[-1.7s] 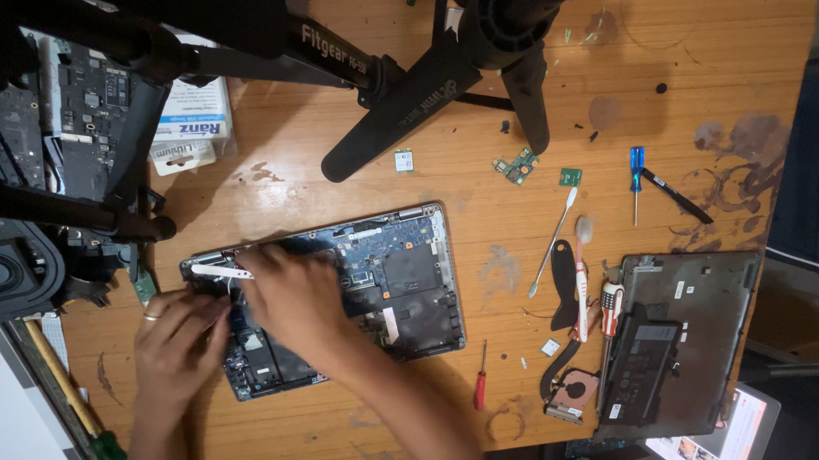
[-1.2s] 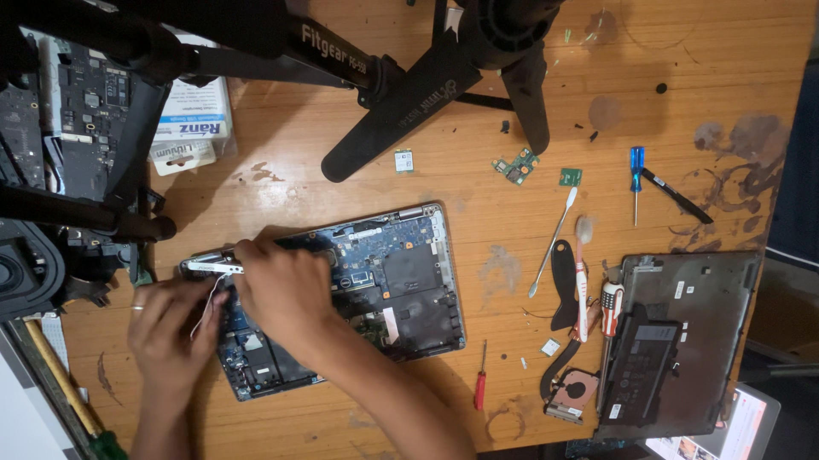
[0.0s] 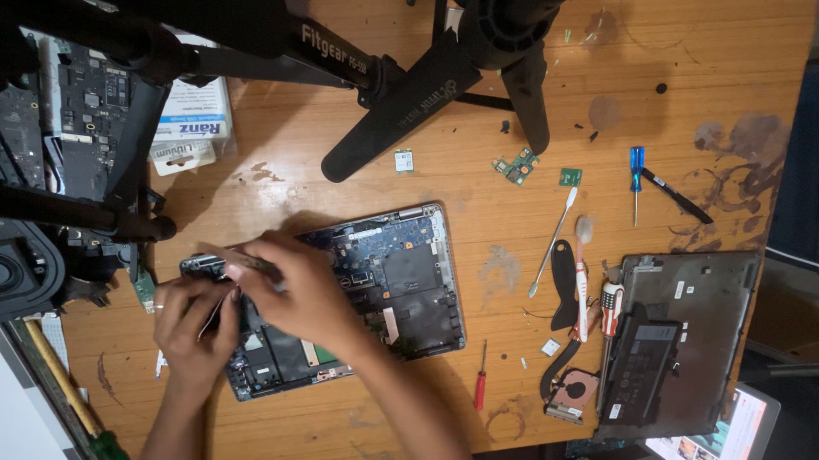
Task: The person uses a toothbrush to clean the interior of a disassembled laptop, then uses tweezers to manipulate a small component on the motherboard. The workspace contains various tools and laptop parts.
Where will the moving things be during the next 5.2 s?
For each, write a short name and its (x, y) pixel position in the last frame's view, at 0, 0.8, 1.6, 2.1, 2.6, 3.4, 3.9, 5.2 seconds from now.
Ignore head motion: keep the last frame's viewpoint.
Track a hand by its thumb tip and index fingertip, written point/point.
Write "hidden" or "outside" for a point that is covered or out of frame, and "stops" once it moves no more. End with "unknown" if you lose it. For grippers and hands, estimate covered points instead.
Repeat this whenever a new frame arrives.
metal tweezers: (241, 259) (277, 301) (276, 310) (273, 324) stops
thin white wire: (211, 316) (226, 280) (228, 276) (230, 276) (212, 296) (201, 295) (208, 301) (201, 295)
left hand: (233, 291)/(228, 281) (237, 298)/(229, 287) (227, 300)/(236, 277) (218, 307)/(235, 278) (217, 291)/(218, 287) (215, 286)/(211, 280) (220, 293)/(215, 285) (237, 287)/(206, 266)
right hand: (232, 272)/(233, 259) (252, 293)/(251, 282) (252, 294)/(253, 290) (251, 304)/(248, 293) (258, 302)/(253, 296) (247, 304)/(248, 289) (249, 301)/(248, 289) (255, 300)/(246, 288)

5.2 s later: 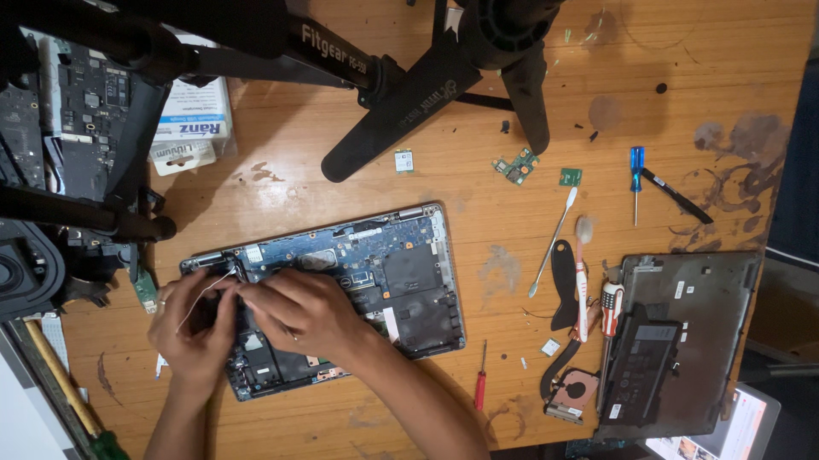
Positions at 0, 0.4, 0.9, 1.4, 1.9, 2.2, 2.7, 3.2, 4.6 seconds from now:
thin white wire: (200, 295) (204, 295) (206, 295) (224, 313) (229, 319) (234, 319) (222, 291) (220, 292) (213, 300)
left hand: (236, 287)/(204, 267) (238, 288)/(209, 273) (229, 286)/(196, 277) (236, 294)/(229, 281) (233, 300)/(239, 279) (234, 302)/(238, 285) (221, 294)/(221, 285) (220, 294)/(224, 286) (168, 302)/(171, 295)

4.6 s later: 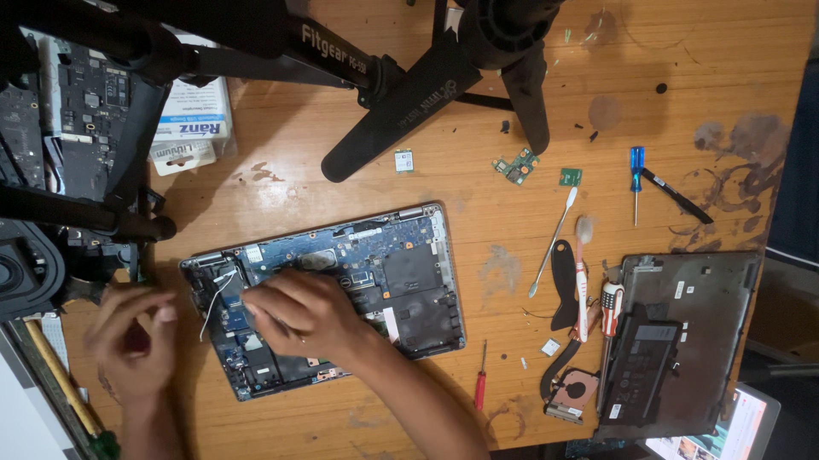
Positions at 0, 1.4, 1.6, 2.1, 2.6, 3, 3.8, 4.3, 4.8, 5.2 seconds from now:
metal tweezers: (282, 326) (273, 326) (274, 325) (280, 321) (279, 309) (273, 313) (271, 314) (269, 304) stops
thin white wire: (212, 300) (213, 293) (212, 296) (228, 286) (208, 268) (220, 273) (191, 280) (191, 283) (219, 270) (193, 283)
left hand: (167, 302)/(170, 295) (204, 306)/(197, 305) (211, 306)/(198, 308) (220, 305)/(216, 297) (189, 274)/(185, 278) (208, 276)/(199, 271) (203, 278)/(202, 271) (206, 277)/(204, 271) stops
right hand: (257, 300)/(250, 301) (246, 307)/(245, 300) (247, 302)/(246, 297) (252, 299)/(251, 290) (254, 289)/(255, 285) (247, 297)/(246, 287) (245, 301)/(243, 286) (242, 299)/(242, 284) stops

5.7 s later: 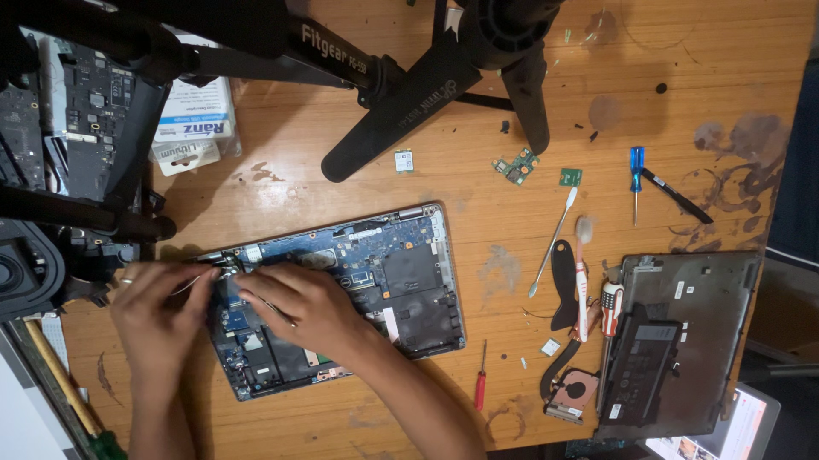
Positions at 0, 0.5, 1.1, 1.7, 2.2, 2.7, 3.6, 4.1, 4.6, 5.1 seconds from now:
metal tweezers: (269, 304) (273, 302) (246, 278) (219, 256) (218, 255) (196, 262) (184, 275) (179, 284) (181, 292) (180, 292)
thin white wire: (192, 281) (194, 284) (194, 281) (189, 284) hidden hidden hidden hidden hidden (202, 310)
left hand: (211, 272)/(204, 269) (214, 272)/(210, 265) (213, 273)/(209, 261) (212, 273)/(207, 260) (201, 282)/(206, 270) (196, 287)/(199, 280) (203, 294)/(201, 288) (204, 305)/(203, 292) (198, 307)/(193, 297) (208, 324)/(196, 293)
right hand: (244, 301)/(240, 284) (247, 300)/(242, 278) (260, 300)/(254, 293) (232, 266)/(230, 240) (232, 263)/(243, 259) (229, 261)/(230, 269) (222, 261)/(216, 255) (218, 265)/(217, 265) (216, 274)/(214, 267) (207, 272)/(213, 264)

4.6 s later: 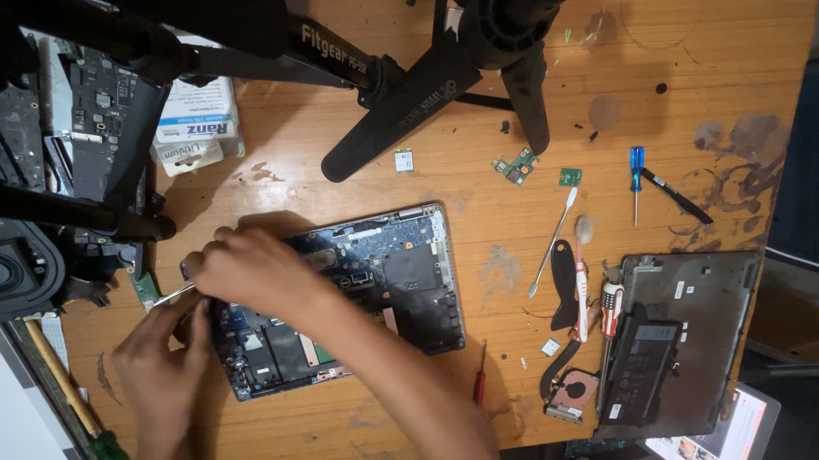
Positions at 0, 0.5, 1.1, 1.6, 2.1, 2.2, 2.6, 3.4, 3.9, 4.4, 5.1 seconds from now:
metal tweezers: (180, 291) (180, 292) (183, 283) (184, 280) (220, 294) (240, 286) (235, 273) (233, 280) (252, 299) (252, 304) (225, 262)
thin white wire: hidden (201, 309) (186, 289) (180, 289) (179, 285) (183, 285) (186, 293) (187, 293) (185, 286) stops
left hand: (197, 307)/(192, 296) (207, 324)/(196, 292) (201, 285)/(194, 279) (201, 286)/(195, 285) (202, 290)/(197, 279) (202, 287)/(197, 275) (197, 293)/(195, 277) (192, 293)/(190, 280) (198, 287)/(203, 293) (194, 282)/(196, 289) (193, 286)/(196, 291)
right hand: (215, 274)/(213, 267) (206, 272)/(213, 264) (219, 263)/(210, 254) (216, 261)/(208, 254) (199, 319)/(202, 298) (218, 304)/(224, 286) (220, 288)/(231, 270) (218, 296)/(228, 279) (223, 299)/(241, 290) (226, 304)/(227, 291) (212, 280)/(206, 255)

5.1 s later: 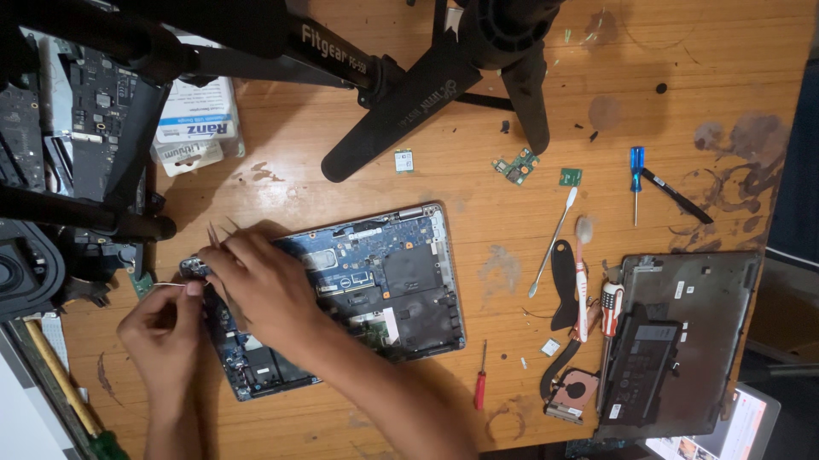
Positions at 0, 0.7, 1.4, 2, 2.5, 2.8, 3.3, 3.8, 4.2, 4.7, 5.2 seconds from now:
metal tweezers: (225, 262) (225, 259) (223, 256) (223, 256) (217, 256) (219, 256) (220, 262) (226, 270) (236, 279) (225, 277) (234, 270)
thin white wire: (180, 285) (185, 293) (187, 298) stops
left hand: (193, 286)/(195, 291) (199, 291)/(197, 283) (200, 293)/(197, 286) (208, 300)/(204, 288) (194, 300)/(195, 288) (202, 298)/(201, 287) (193, 293)/(193, 289) (202, 290)/(197, 279) stops
right hand: (212, 280)/(206, 256) (201, 282)/(208, 252) (210, 279)/(207, 255) (211, 281)/(207, 255) (221, 287)/(203, 260) (214, 282)/(202, 258) (232, 275)/(206, 257) (233, 280)/(211, 257) (215, 284)/(211, 266) (210, 289)/(215, 275) (208, 292)/(222, 267)

